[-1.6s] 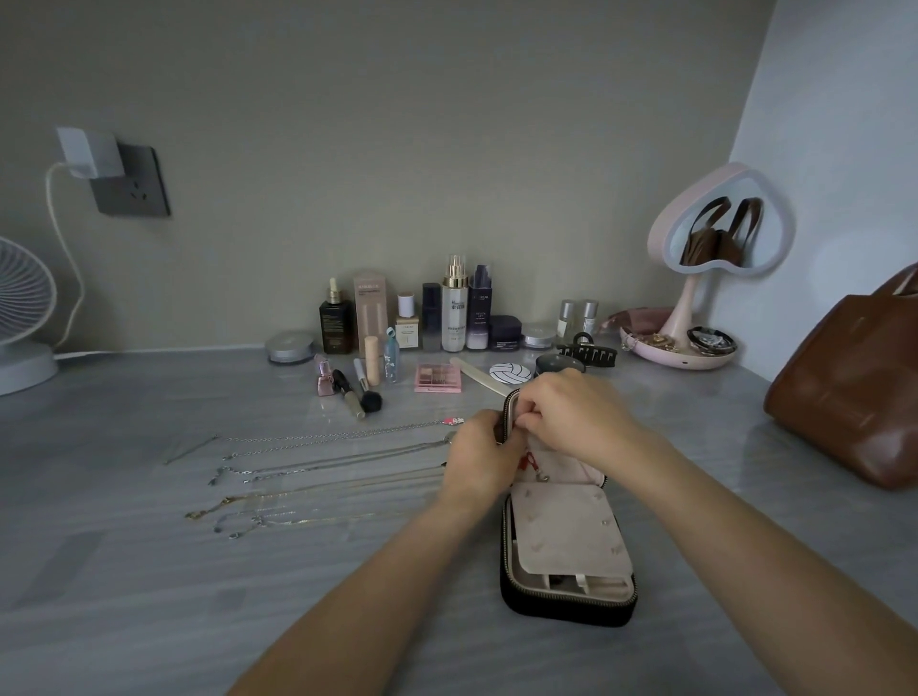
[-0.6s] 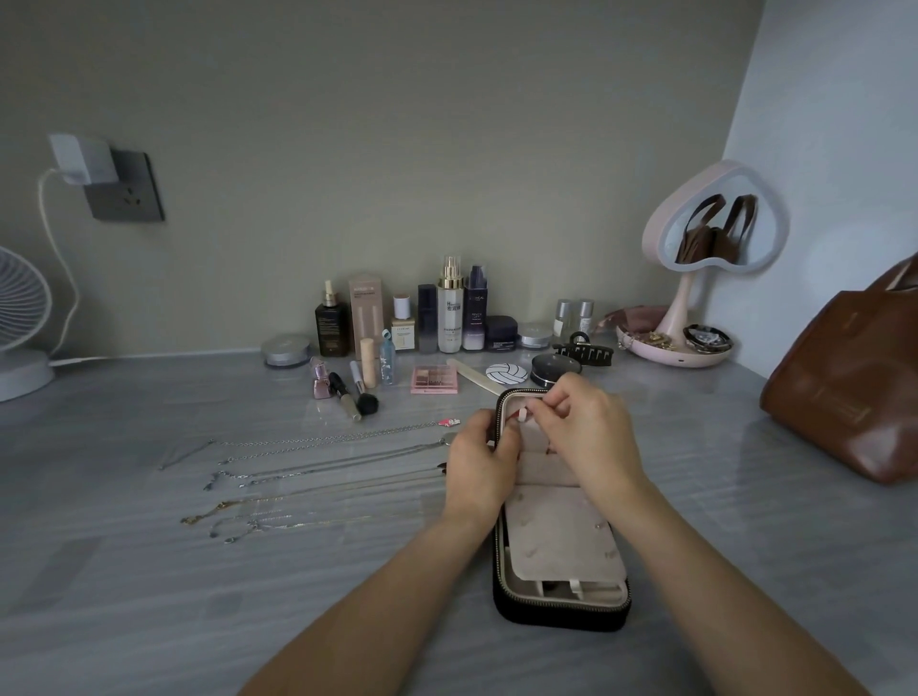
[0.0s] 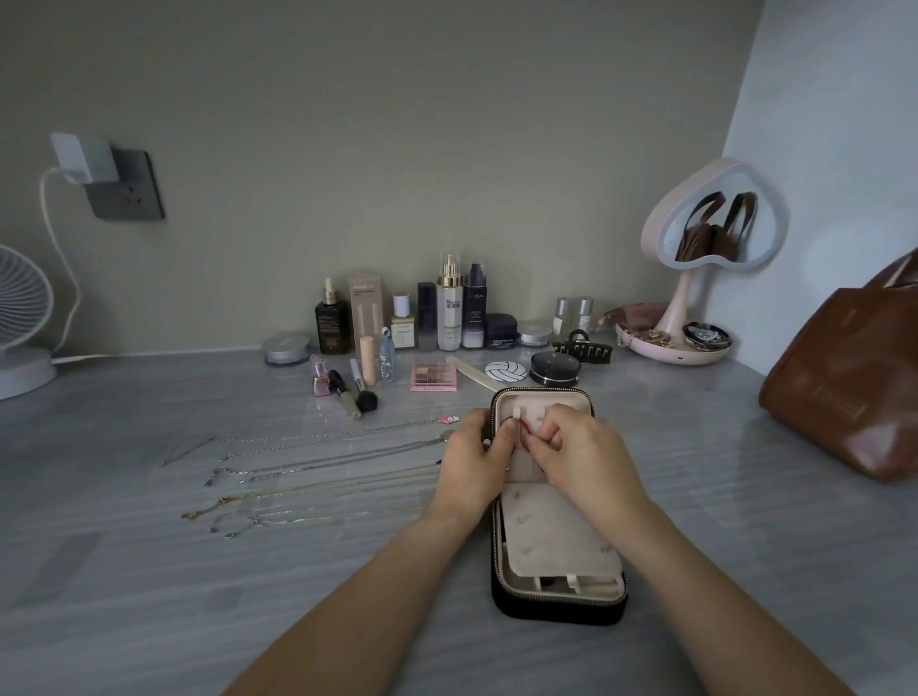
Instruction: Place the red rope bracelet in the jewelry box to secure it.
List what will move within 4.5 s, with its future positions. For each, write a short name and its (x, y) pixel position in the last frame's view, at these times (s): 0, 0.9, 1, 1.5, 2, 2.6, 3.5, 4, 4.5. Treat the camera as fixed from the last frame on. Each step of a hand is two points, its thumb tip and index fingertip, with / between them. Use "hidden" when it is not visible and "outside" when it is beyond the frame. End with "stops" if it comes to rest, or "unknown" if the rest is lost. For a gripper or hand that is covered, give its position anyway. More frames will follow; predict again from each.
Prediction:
black jewelry box: (554, 519) (547, 553) (547, 553) (547, 553) (547, 553) (547, 553) (547, 553) (570, 518) (560, 517)
red rope bracelet: (524, 426) (536, 460) stops
thin silver necklace with ring pendant: (330, 519) (330, 519) (330, 519) (267, 523) (328, 509) (438, 478) (511, 435) (522, 443) (513, 454)
left hand: (511, 420)/(507, 438) (485, 404)/(491, 402) (466, 403)/(481, 409) (416, 436)/(437, 444) (402, 454)/(398, 479) (462, 398)/(444, 425) (510, 420)/(511, 438) (533, 414)/(516, 379) (522, 426)/(495, 372)
right hand: (520, 432)/(543, 447) (484, 434)/(483, 435) (465, 464)/(461, 464) (457, 478)/(455, 474) (482, 446)/(461, 442) (425, 447)/(419, 418) (526, 425)/(522, 423) (536, 402)/(537, 419) (504, 394)/(505, 403)

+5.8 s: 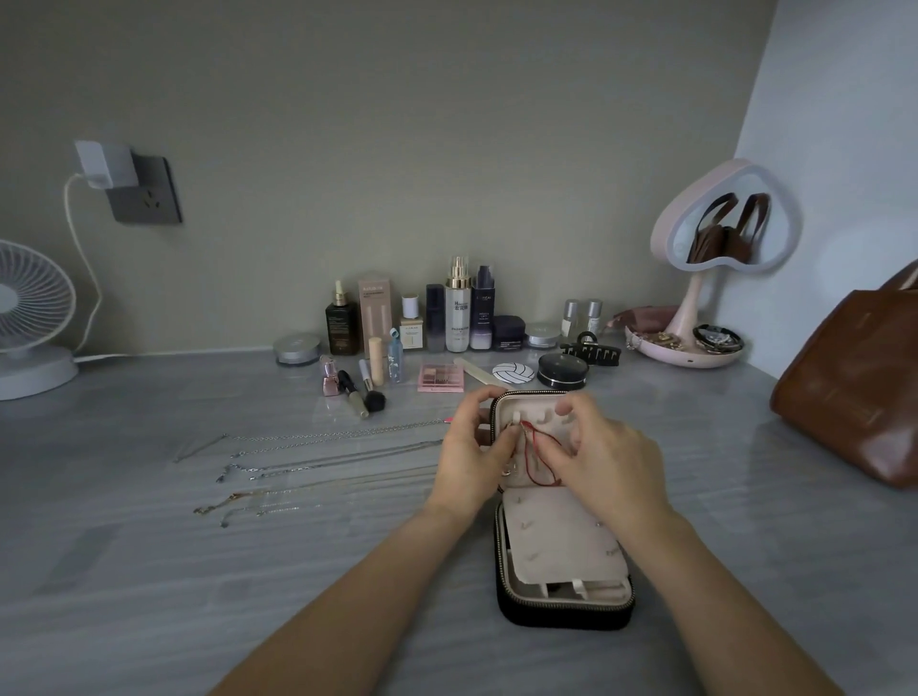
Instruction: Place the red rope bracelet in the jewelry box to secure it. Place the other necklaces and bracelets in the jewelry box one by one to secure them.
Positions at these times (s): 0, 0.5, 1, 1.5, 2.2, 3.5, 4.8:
thin silver chain necklace: (324, 502) (324, 502) (324, 502) (324, 502) (358, 499) (492, 461) (538, 411)
left hand: (517, 425)/(511, 392) (524, 424)/(514, 388) (532, 430)/(488, 378) (402, 480)/(388, 454) (378, 470)/(379, 473) (485, 430)/(494, 458) (528, 377)/(514, 359)
right hand: (532, 431)/(557, 406) (541, 435)/(567, 381) (562, 414)/(566, 376) (574, 405)/(597, 374) (366, 512)/(359, 460) (506, 401)/(510, 416) (561, 410)/(552, 416)

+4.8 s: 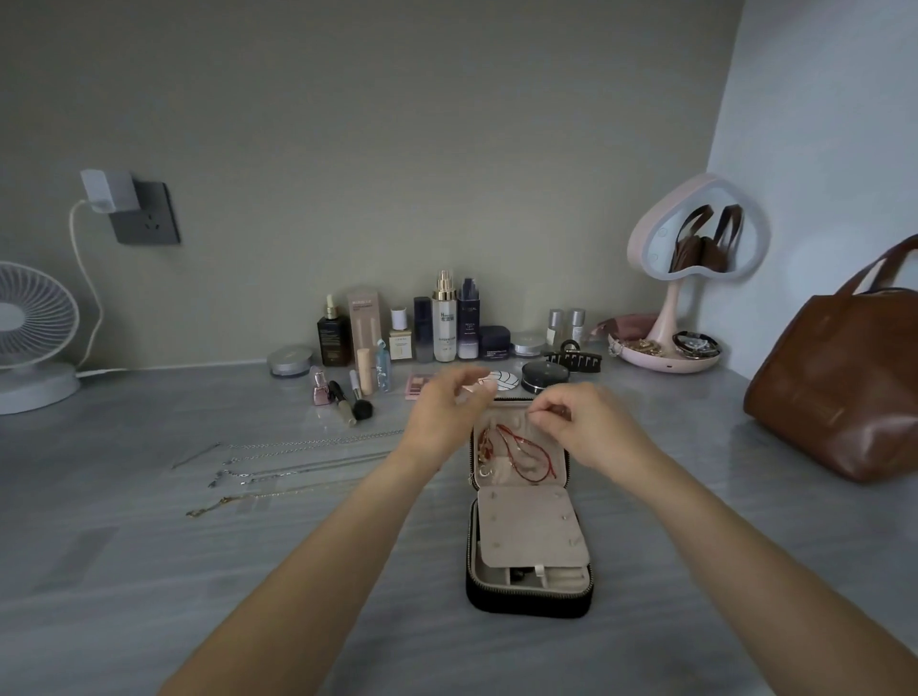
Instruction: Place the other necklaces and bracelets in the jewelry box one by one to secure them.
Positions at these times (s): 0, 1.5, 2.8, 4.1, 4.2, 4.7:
thin silver chain necklace: (508, 413) (502, 424) (512, 449) (512, 449) (512, 449) hidden
gold necklace with dark pendant: (294, 491) (294, 491) (294, 491) (373, 458) (364, 463) (417, 457)
left hand: (499, 381)/(488, 365) (528, 426)/(507, 392) (508, 413)/(502, 381) (370, 443)/(362, 453) (368, 422)/(368, 435) (401, 381)/(415, 412)
right hand: (531, 412)/(524, 418) (514, 407)/(524, 408) (546, 418)/(552, 393) (365, 475)/(356, 423) (344, 473)/(347, 412) (404, 427)/(400, 445)

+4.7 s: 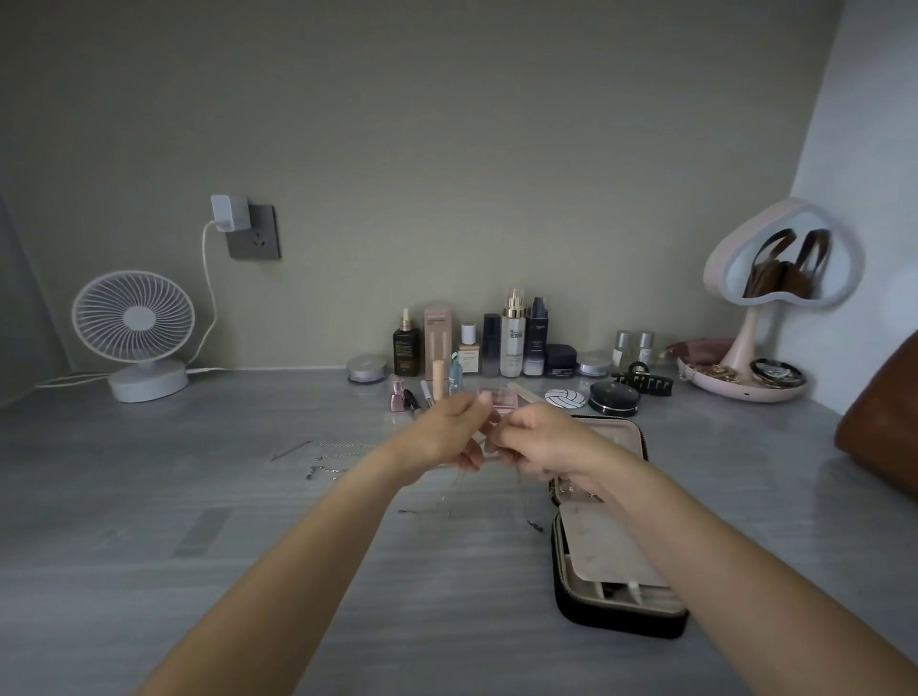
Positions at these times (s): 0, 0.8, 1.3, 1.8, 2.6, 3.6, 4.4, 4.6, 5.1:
gold necklace with dark pendant: (495, 466) (586, 439) (610, 440) (603, 452) (582, 459) (580, 458) (578, 467) stops
left hand: (492, 392)/(502, 422) (581, 409)/(594, 441) (615, 411)/(612, 432) (611, 433)/(601, 441) (582, 427)/(581, 411) (583, 422)/(579, 410) (557, 398)/(562, 418) (508, 404)/(511, 411) (418, 466)/(408, 468)
right hand: (493, 436)/(490, 453) (592, 395)/(594, 402) (629, 423)/(619, 415) (613, 444)/(614, 446) (595, 422)/(601, 431) (587, 414)/(601, 424) (603, 415)/(627, 452) (545, 465)/(555, 472) (518, 470)/(528, 476)

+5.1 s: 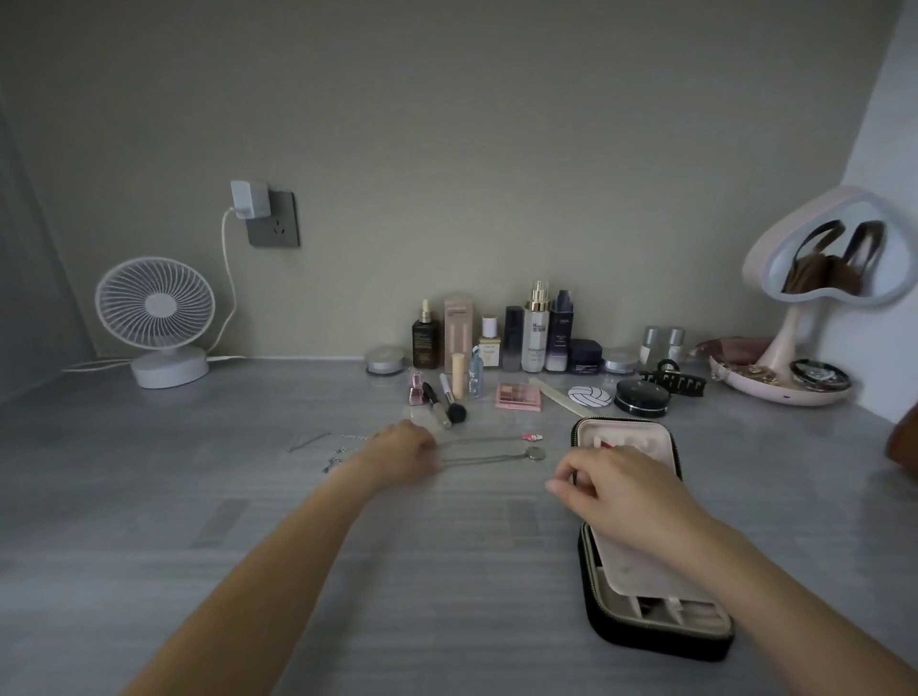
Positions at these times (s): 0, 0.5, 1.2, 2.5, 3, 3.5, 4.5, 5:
black jewelry box: (640, 564) (640, 564) (640, 564) (640, 564) (640, 564) (640, 564) (646, 539) (648, 541)
pair of silver pendant necklaces: (452, 455) (439, 463) (426, 447) (595, 436) (639, 465) (639, 462) (634, 485) (634, 479)
left hand: (437, 462)/(427, 465) (414, 464)/(413, 453) (418, 443)/(420, 445) (603, 396)/(599, 428) (643, 432)/(650, 455) (634, 430)/(620, 459) (639, 436)/(624, 412) (635, 429)/(630, 411)
right hand: (544, 473)/(554, 479) (491, 467)/(504, 472) (421, 456)/(425, 464) (634, 428)/(631, 432) (637, 448)/(634, 424) (657, 457)/(652, 458) (642, 433)/(645, 421) (656, 423)/(657, 421)

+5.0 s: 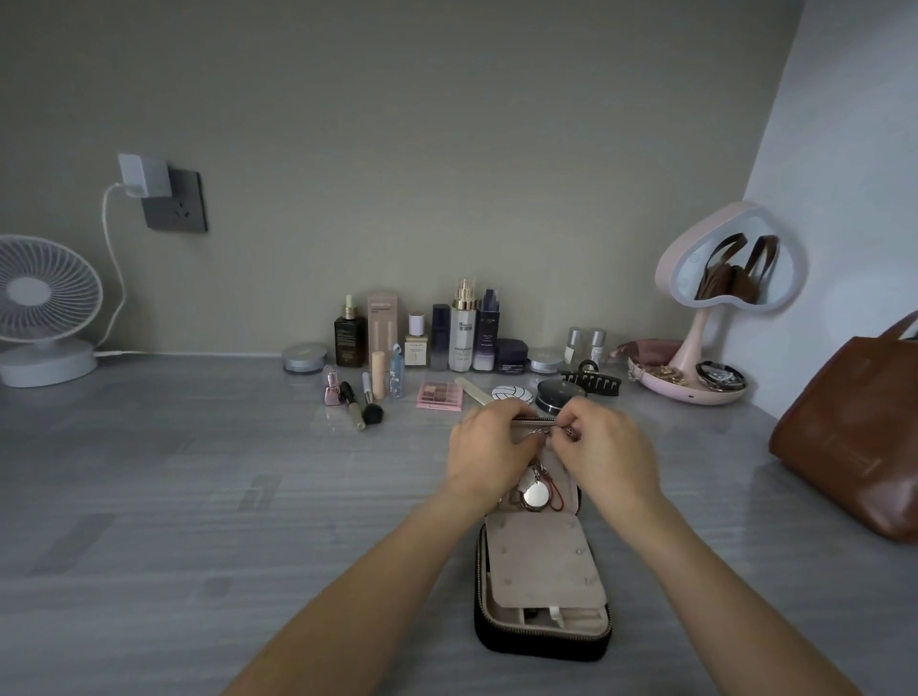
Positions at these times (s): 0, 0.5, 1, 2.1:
left hand: (540, 430)/(537, 412) (541, 428)/(528, 413) (541, 428)/(530, 409) (544, 438)/(506, 393)
right hand: (558, 424)/(560, 421) (557, 452)/(561, 451) (548, 447)/(568, 417) (556, 445)/(566, 419)

